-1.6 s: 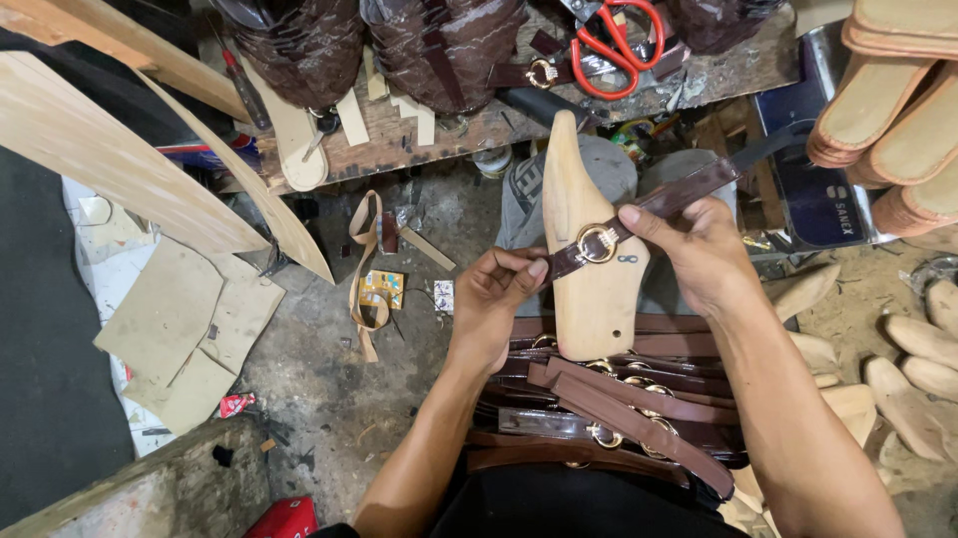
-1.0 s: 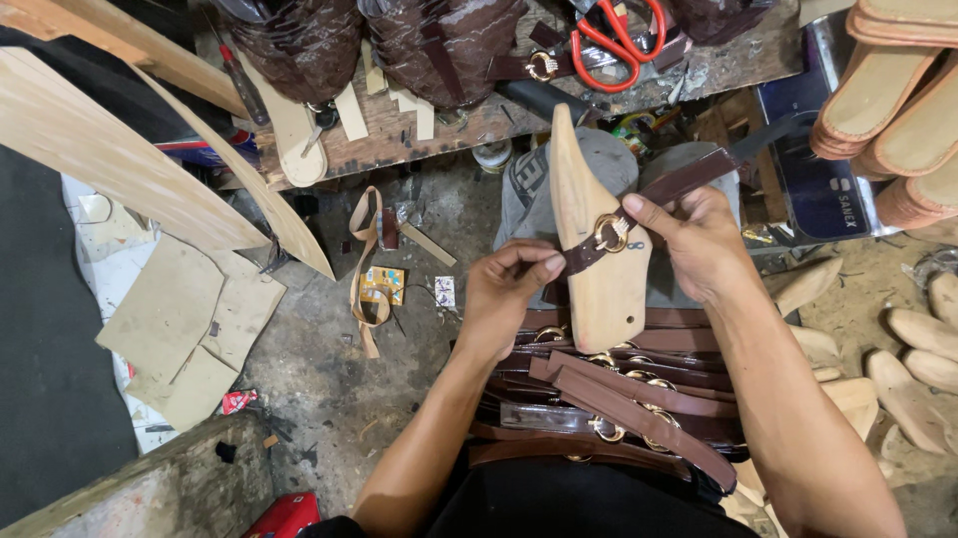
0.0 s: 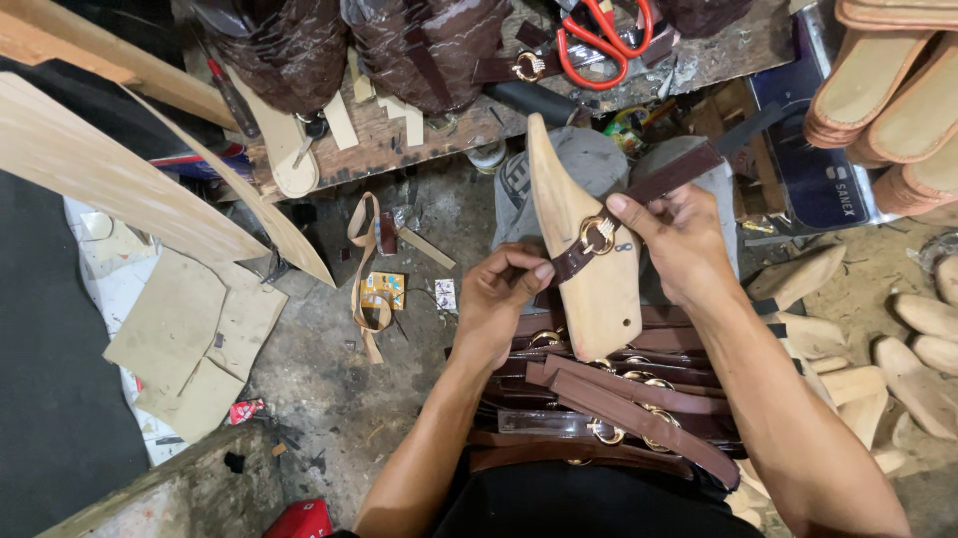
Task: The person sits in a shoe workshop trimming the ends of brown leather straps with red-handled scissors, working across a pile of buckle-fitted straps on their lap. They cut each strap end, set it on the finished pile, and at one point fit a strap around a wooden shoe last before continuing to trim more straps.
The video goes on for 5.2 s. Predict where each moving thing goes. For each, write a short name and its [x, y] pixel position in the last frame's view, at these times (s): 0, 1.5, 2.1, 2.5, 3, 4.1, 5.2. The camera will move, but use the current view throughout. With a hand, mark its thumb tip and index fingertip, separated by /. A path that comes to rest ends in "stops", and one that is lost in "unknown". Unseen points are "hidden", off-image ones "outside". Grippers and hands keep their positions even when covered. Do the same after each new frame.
wooden shoe last: [585, 247] [600, 247] [948, 388] [839, 405] hidden hidden [851, 402]
brown strap with gold ring buckle: [597, 236] [628, 246] [665, 304] [585, 247] [577, 239] [577, 239] [575, 254]
small brown leather offcut: hidden hidden hidden hidden hidden [707, 45] [650, 231]
left hand: [547, 273]/[545, 268] [584, 288]/[580, 282] [581, 265]/[575, 258] [531, 238]/[526, 226] [526, 80]/[525, 74] outside [501, 250]/[507, 235]
right hand: [613, 201]/[623, 197] [636, 215]/[629, 196] outside/[922, 323] [814, 379]/[878, 392] [833, 145]/[841, 126] [691, 57]/[730, 28] [675, 236]/[678, 224]

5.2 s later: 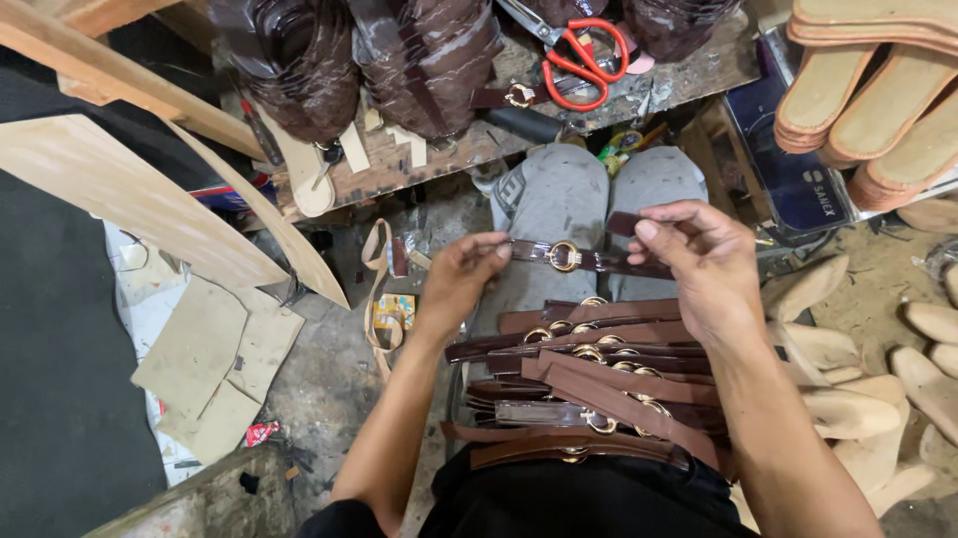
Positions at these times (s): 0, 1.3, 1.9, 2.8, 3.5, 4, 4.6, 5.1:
brown strap with gold ring buckle: [566, 257] [600, 284] stops
brown strap with gold ring buckle: [519, 96] [536, 74] [518, 22] [607, 191] [562, 185] [574, 177] [571, 164] hidden
small brown leather offcut: [624, 224] [647, 231] [647, 232] [598, 243] [589, 236] [604, 212] [609, 191] [612, 179]
left hand: [496, 254]/[502, 241] [512, 70]/[491, 41] outside [617, 162]/[619, 130] [577, 160]/[584, 140] [587, 155]/[575, 100] [583, 148]/[563, 84] unknown
right hand: [646, 227]/[649, 217] [662, 236]/[665, 228] [664, 236]/[665, 229] [618, 246]/[615, 239] [609, 246]/[614, 237] [625, 222]/[633, 213] [630, 200]/[636, 188] [638, 187]/[639, 177]

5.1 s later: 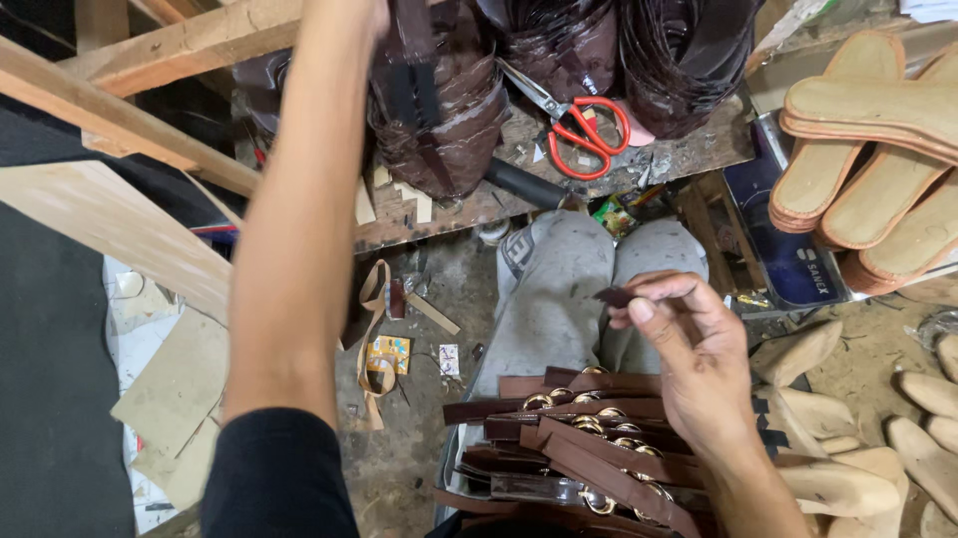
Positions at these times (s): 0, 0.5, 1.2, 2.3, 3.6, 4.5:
small brown leather offcut: [614, 297] [648, 325] [596, 391] [592, 364] [541, 260] hidden
brown strap with gold ring buckle: hidden hidden hidden [587, 392] [552, 341] [542, 331]
right hand: [640, 310]/[641, 299] [670, 332]/[675, 321] [615, 396]/[617, 386] [599, 376]/[609, 365] [556, 271]/[551, 256] [517, 348]/[525, 304]

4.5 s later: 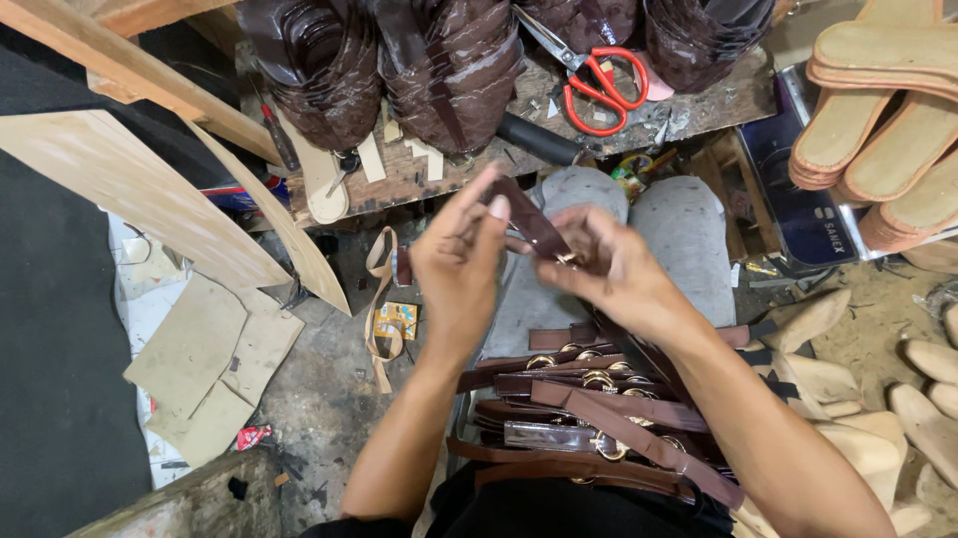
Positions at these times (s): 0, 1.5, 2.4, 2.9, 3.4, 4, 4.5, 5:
red-handled scissors: [588, 75] [588, 75] [577, 69] [641, 148] [569, 408] [553, 399] [562, 392] [651, 318]
brown strap with gold ring buckle: [566, 257] [655, 245] [620, 245] [600, 248] [614, 280] [612, 294] [600, 285] [599, 280]
left hand: [503, 208]/[497, 170] [508, 236]/[550, 241] [537, 256]/[539, 240] [521, 266]/[520, 253] [526, 300]/[526, 286] [532, 320]/[529, 305] [527, 312]/[525, 299] [529, 303]/[528, 292]
right hand: [540, 275]/[547, 235] [571, 281]/[573, 240] [596, 101]/[595, 70] [605, 163]/[632, 134] [559, 382]/[523, 419] [535, 376]/[500, 407] [544, 369]/[532, 417] [602, 339]/[631, 334]

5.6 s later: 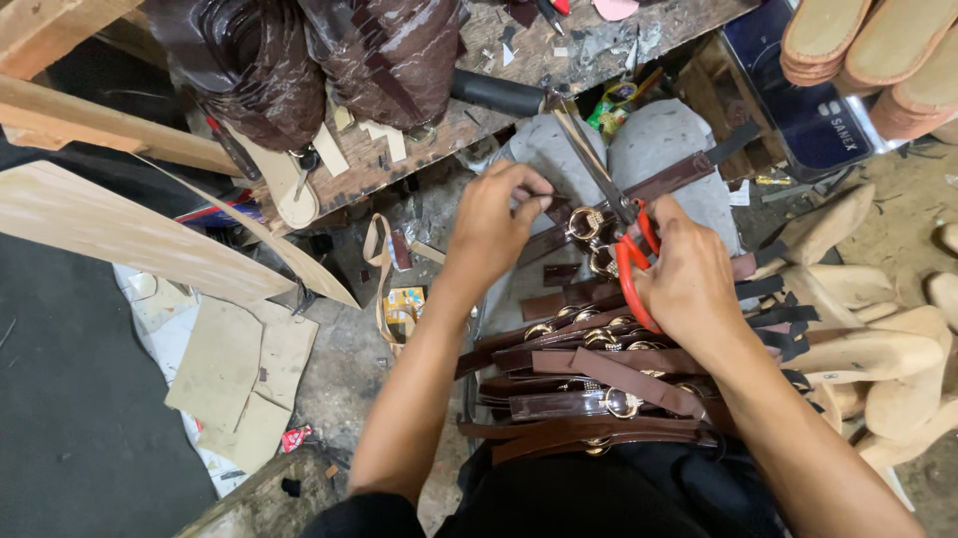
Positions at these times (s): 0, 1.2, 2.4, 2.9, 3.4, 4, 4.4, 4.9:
red-handled scissors: [626, 224] [678, 230] [579, 204] [539, 342] [515, 320] [517, 313] stops
brown strap with gold ring buckle: [587, 224] hidden [632, 190] [583, 217] stops
brown strap with gold ring buckle: [603, 259] [602, 215] [566, 194] [553, 194] [552, 199] [561, 201] [545, 206] [549, 202]
left hand: [544, 200]/[541, 189] [552, 234]/[547, 218] [504, 251]/[499, 231] [465, 242]/[465, 225] [471, 250]/[469, 237] [473, 253]/[472, 240] [478, 254]/[477, 242] [478, 261]/[477, 248]
right hand: [625, 254]/[651, 235] [618, 236]/[667, 214] [531, 238]/[558, 218] [529, 325]/[520, 379] [507, 301]/[502, 359] [504, 294]/[506, 347] [508, 297]/[514, 350] [514, 287]/[523, 353]

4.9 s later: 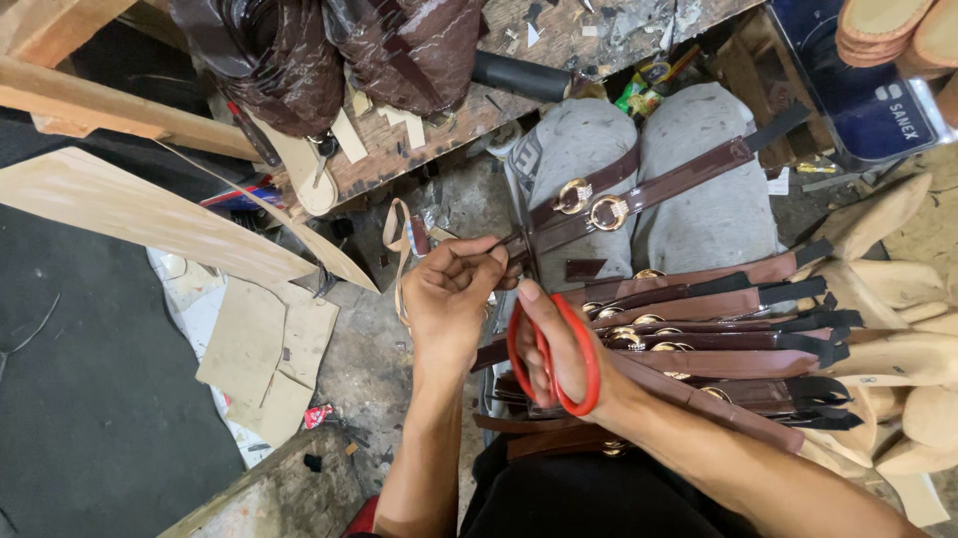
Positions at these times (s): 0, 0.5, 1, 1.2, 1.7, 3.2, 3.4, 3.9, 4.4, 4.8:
red-handled scissors: [543, 311] [637, 205] [585, 167] [596, 166] [643, 102] outside outside [844, 184] [719, 282] [685, 289]
brown strap with gold ring buckle: [608, 212] [611, 206] [605, 206] [605, 207] [603, 194] outside hidden hidden hidden hidden
brown strap with gold ring buckle: [573, 196] [569, 201] [570, 198] [580, 200] [613, 167] outside hidden hidden hidden hidden
bunch of brown leather strap tips: hidden [514, 243] [507, 223] [494, 229] [493, 246] [460, 217] [526, 198] [593, 173] [600, 191] [600, 191]
left hand: [497, 258]/[496, 243] [502, 248]/[501, 234] [496, 236]/[489, 225] [481, 241]/[474, 233] [482, 255]/[476, 247] [448, 226]/[444, 219] [511, 207]/[506, 196] [585, 176]/[580, 164] [579, 304]/[575, 286] [598, 349]/[585, 321]
right hand: [534, 286]/[541, 353] [565, 240]/[591, 222] [638, 174]/[613, 141] [633, 181]/[616, 149] [681, 131]/[656, 101] outside [600, 27]/outside [758, 202]/[792, 193] [739, 295]/[739, 266] [705, 315]/[711, 276]

